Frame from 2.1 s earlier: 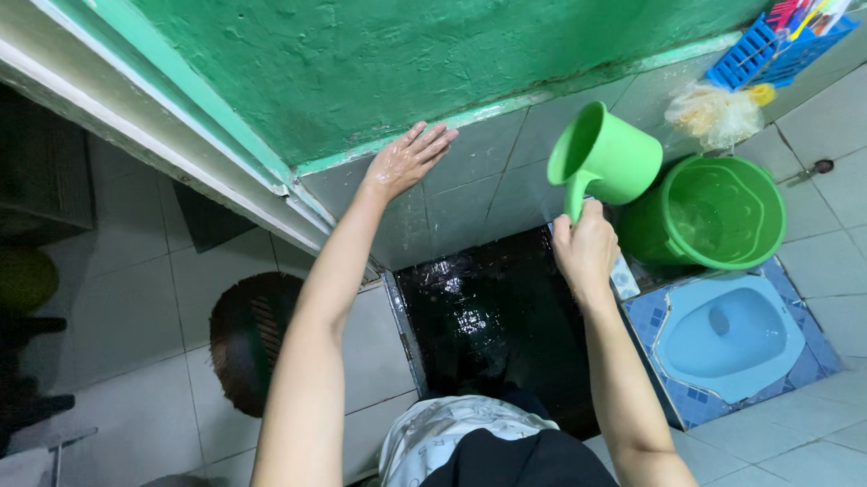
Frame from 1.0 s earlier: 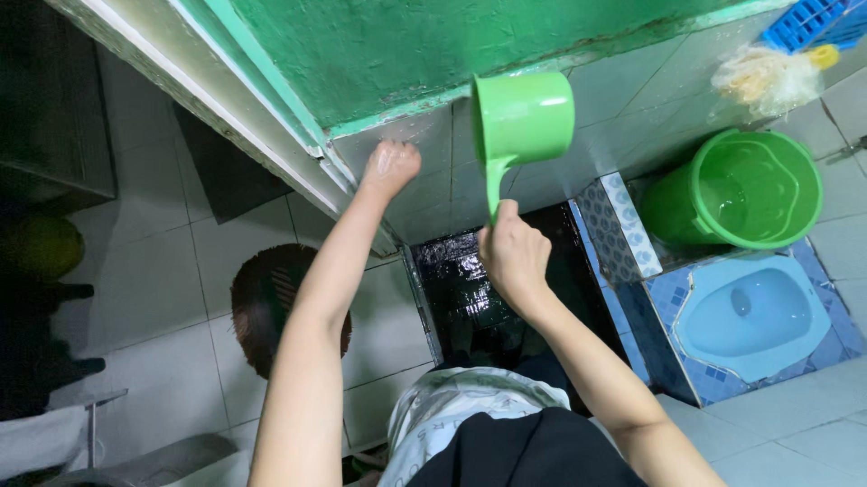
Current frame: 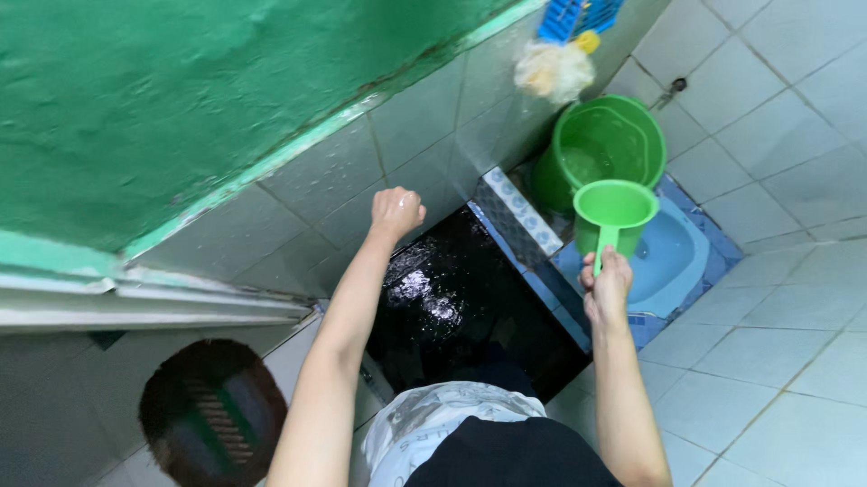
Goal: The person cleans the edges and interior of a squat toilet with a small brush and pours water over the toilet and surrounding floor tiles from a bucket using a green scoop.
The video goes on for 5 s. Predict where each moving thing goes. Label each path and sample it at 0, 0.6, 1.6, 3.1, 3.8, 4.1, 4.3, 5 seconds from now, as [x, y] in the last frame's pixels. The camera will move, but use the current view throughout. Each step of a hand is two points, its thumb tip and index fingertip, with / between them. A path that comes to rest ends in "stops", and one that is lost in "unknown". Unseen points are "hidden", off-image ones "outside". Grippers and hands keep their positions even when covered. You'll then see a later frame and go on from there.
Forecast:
green plastic water scoop: [614, 219] [694, 162] [623, 167] outside outside outside outside outside
left hand: [417, 207]/[410, 210] [531, 189]/[528, 169] [525, 189]/[525, 181] outside outside outside outside [603, 23]/[610, 1]
right hand: [610, 247]/[599, 253] [665, 213]/[664, 203] [618, 186]/[622, 181] outside outside outside outside outside

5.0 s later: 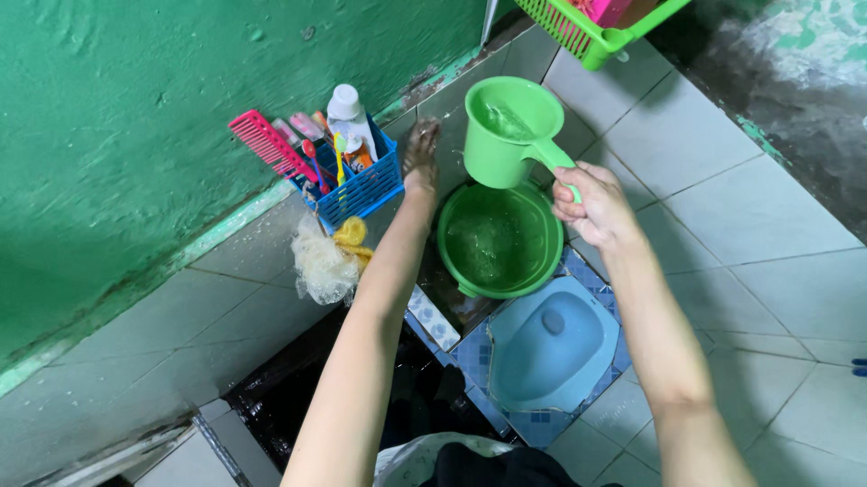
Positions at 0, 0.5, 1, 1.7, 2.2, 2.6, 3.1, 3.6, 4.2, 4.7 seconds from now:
green plastic water scoop: [512, 133] [480, 211] [433, 259] [517, 415] [490, 457] [582, 423] outside [591, 469] [575, 336] [499, 274]
left hand: [432, 158]/[440, 132] [422, 240]/[419, 236] [409, 246]/[403, 250] [417, 329]/[411, 334] [439, 388]/[433, 369] [445, 400]/[437, 385] [452, 391]/[443, 380] [456, 380]/[451, 369] [452, 332]/[450, 321] [446, 298]/[445, 289]
right hand: [557, 171]/[560, 175] [505, 261]/[515, 253] [455, 314]/[466, 306] [509, 460]/[508, 465] [478, 470]/[483, 476] [566, 425]/[555, 429] outside [541, 434]/[550, 441] [528, 367]/[543, 363] [490, 289]/[493, 288]

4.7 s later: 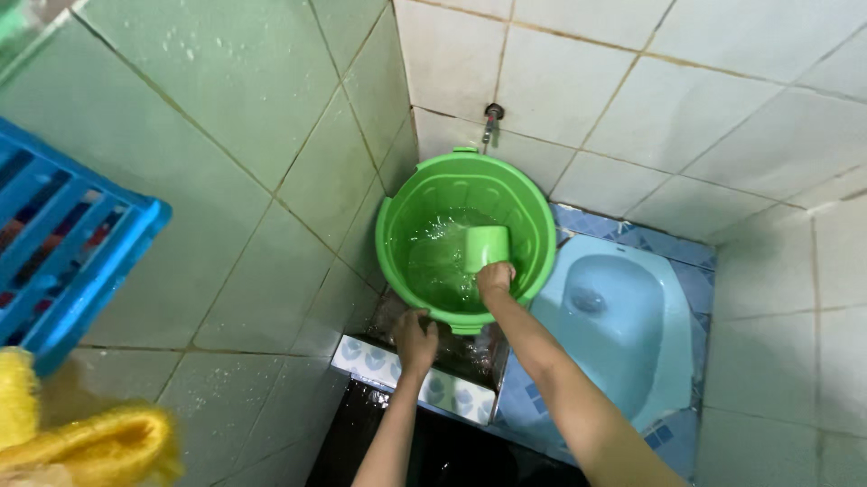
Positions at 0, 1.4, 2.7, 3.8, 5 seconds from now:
green plastic water scoop: [486, 250] outside hidden hidden hidden
left hand: [433, 326]/[425, 314] outside unknown
right hand: [487, 276]/[491, 272] outside unknown

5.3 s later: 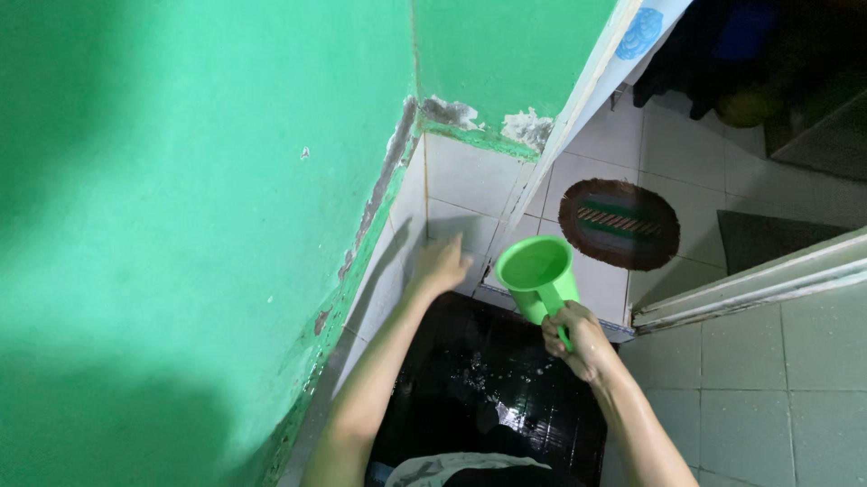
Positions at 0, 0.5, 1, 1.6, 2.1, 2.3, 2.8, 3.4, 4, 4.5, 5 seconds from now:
green plastic water scoop: [538, 277] [509, 166] [544, 245] [544, 193] [479, 159] [481, 208] [465, 259] [578, 438] [751, 430] [755, 401] [842, 420]
left hand: [467, 262]/[456, 234] [451, 147]/[451, 139] [452, 184]/[454, 183] [462, 158]/[455, 160] [400, 204]/[405, 173] [376, 252]/[376, 232] [406, 258]/[411, 258] [505, 370]/[504, 371] [593, 385]/[596, 382] [676, 351]/[681, 350] [790, 344]/[791, 343]
right hand: [552, 317]/[555, 312] [526, 215]/[530, 212] [549, 282]/[548, 271] [547, 246]/[547, 235] [498, 231]/[496, 214] [507, 263]/[501, 245] [470, 333]/[471, 315] [577, 471]/[574, 471] [742, 468]/[732, 467] [720, 417]/[719, 418] [787, 431]/[784, 428]

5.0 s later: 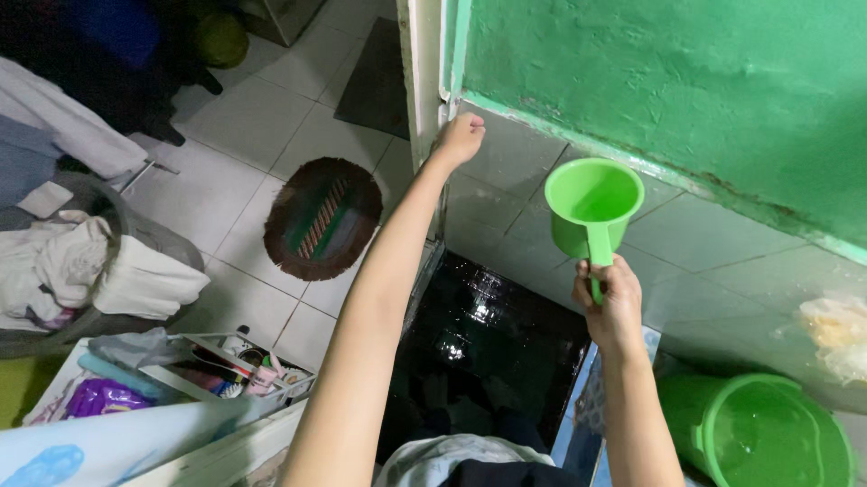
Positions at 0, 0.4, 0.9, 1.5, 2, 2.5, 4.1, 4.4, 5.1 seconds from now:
green plastic water scoop: [593, 208] [586, 212] [536, 218] [635, 317] [783, 420] outside [851, 428] [828, 436] [732, 445]
left hand: [480, 130]/[478, 124] [502, 169]/[503, 170] [514, 225]/[517, 217] [585, 300]/[569, 312] [690, 380]/[688, 381] outside [822, 434]/[816, 435] [804, 439]/[795, 443] [709, 442]/[719, 428]
right hand: [596, 266]/[590, 261] [543, 279]/[555, 261] [505, 306]/[516, 286] [647, 356]/[625, 352] [762, 462]/[753, 444] outside unknown

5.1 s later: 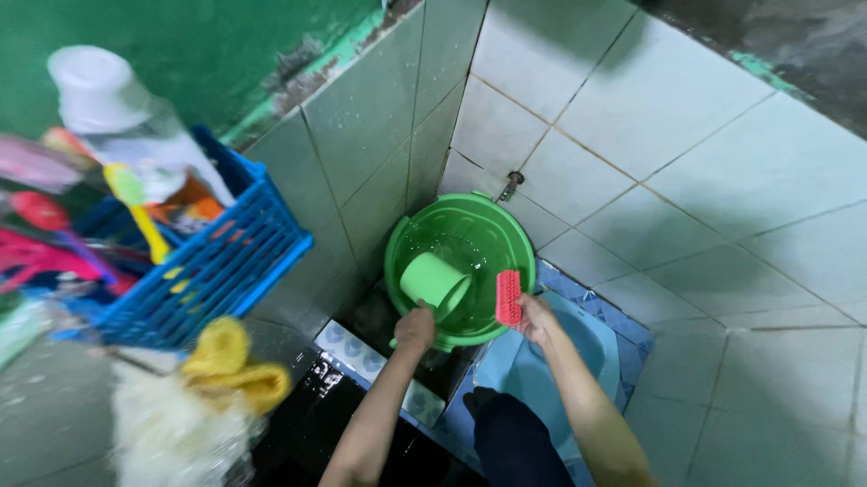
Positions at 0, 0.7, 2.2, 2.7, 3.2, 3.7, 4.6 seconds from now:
green plastic water scoop: [435, 285] [424, 287] [367, 337] stops
red scrub brush: [508, 298] [469, 270] [403, 288] [402, 295] [387, 250] [399, 275] [415, 314]
left hand: [425, 323]/[414, 299] [431, 308]/[423, 299] [387, 361]/[390, 363] [380, 363]/[378, 362] [389, 339]/[374, 339] [418, 305]/[418, 300] [428, 322]/[427, 314]
right hand: [515, 296]/[506, 293] [476, 271]/[474, 264] [402, 291]/[392, 278] [403, 300]/[390, 289] [390, 250]/[388, 233] [404, 283]/[395, 264] [427, 324]/[409, 321]

